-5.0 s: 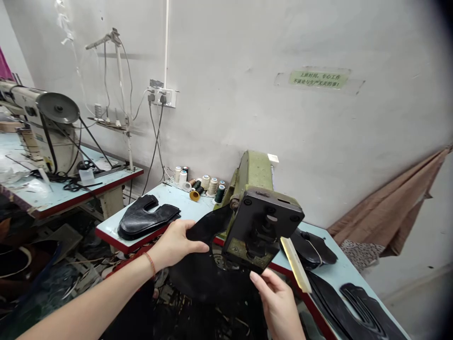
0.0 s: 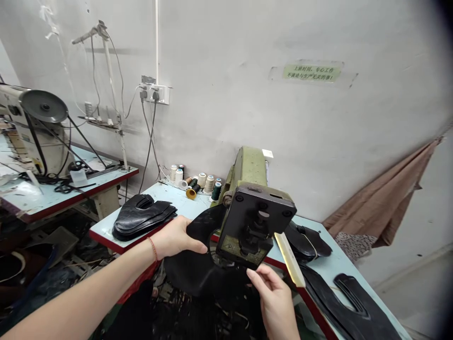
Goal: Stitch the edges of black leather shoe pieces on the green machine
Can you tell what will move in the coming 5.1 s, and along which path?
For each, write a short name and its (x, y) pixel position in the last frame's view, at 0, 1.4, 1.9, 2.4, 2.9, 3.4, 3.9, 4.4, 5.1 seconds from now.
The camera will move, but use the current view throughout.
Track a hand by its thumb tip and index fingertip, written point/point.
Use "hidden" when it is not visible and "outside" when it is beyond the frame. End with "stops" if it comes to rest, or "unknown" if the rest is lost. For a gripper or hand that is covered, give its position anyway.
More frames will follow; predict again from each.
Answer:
black U-shaped leather shoe piece: (198, 271) (139, 215) stops
black U-shaped leather shoe piece: (365, 321) (374, 326) (233, 320) (274, 310) (258, 280) (225, 279) (220, 292) (223, 290) (196, 271)
left hand: (206, 252)/(204, 243) (201, 287)/(204, 270) (221, 308)/(226, 309) (229, 290)/(217, 286) (219, 267)/(207, 275) (195, 238)/(191, 238) (226, 274)/(224, 270) (225, 269)/(221, 264) (209, 246)/(203, 245)
right hand: (249, 269)/(251, 269) (371, 316)/(359, 309) unknown

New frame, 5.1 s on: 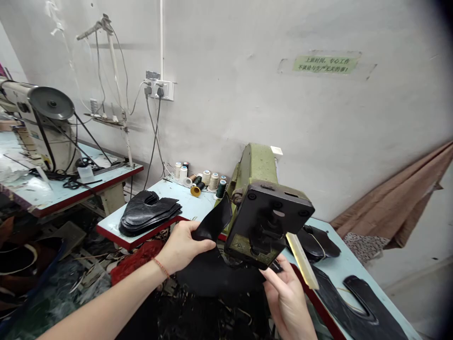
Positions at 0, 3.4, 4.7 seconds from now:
black U-shaped leather shoe piece: (207, 271) (146, 212) (146, 212)
black U-shaped leather shoe piece: (375, 327) (235, 287) (206, 272)
left hand: (217, 244)/(210, 243) (206, 236)/(201, 235) (217, 250)/(211, 244)
right hand: (262, 261)/(265, 243) (254, 270)/(250, 259) unknown

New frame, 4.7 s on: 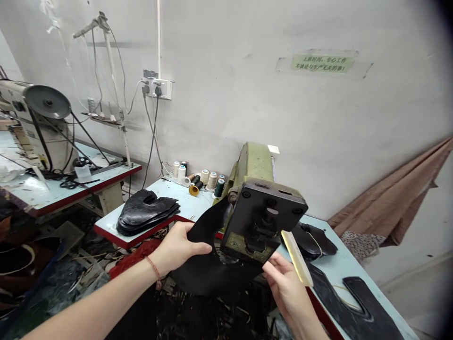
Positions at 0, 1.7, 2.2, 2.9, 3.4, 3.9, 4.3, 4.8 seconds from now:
black U-shaped leather shoe piece: (202, 270) (143, 211) stops
black U-shaped leather shoe piece: (369, 322) (381, 331) (226, 325) (278, 301) (260, 284) (230, 281) (228, 295) (215, 281)
left hand: (213, 249)/(208, 243) (193, 277)/(200, 262) (232, 314)/(235, 309) (231, 274)/(224, 280) (222, 258)/(214, 265) (201, 231)/(195, 229) (232, 273)/(231, 273) (216, 261)/(210, 261)

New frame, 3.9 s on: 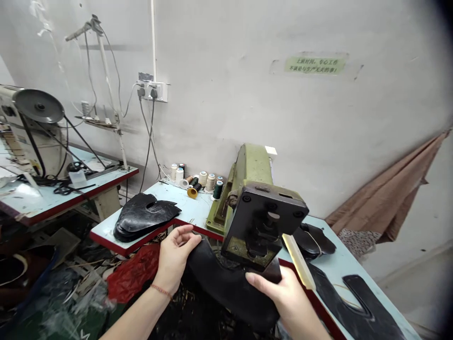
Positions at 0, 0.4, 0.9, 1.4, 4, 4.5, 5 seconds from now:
black U-shaped leather shoe piece: (232, 288) (230, 302) (216, 288) (200, 274) (140, 215) stops
black U-shaped leather shoe piece: (374, 326) (374, 326) (374, 326) (374, 326) (282, 319) (265, 294) (236, 293)
left hand: (201, 236)/(194, 233) (233, 279)/(232, 277) (217, 266)/(210, 266) (203, 249)/(199, 242) (234, 293)/(221, 293) (224, 271)/(214, 280) (203, 238)/(196, 234)

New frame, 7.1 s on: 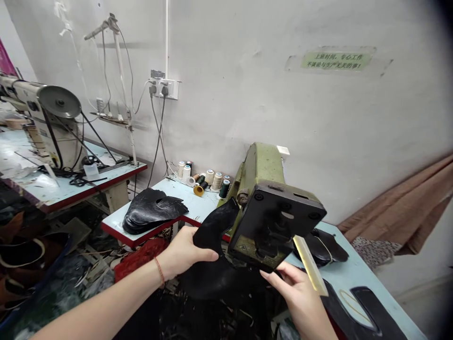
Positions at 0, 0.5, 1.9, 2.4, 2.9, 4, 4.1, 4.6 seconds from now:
black U-shaped leather shoe piece: (209, 275) (196, 268) (150, 210) stops
black U-shaped leather shoe piece: (382, 331) (382, 331) (410, 325) outside (292, 326) (237, 285) (240, 292) (237, 293)
left hand: (219, 258)/(213, 250) (199, 248)/(199, 238) outside/(246, 326) (241, 318)/(244, 307) (240, 290)/(230, 287) (206, 233)/(196, 226) (216, 252)/(209, 241) (233, 269)/(230, 268)
right hand: (262, 269)/(262, 266) (244, 278)/(244, 275) outside/(431, 336) unknown

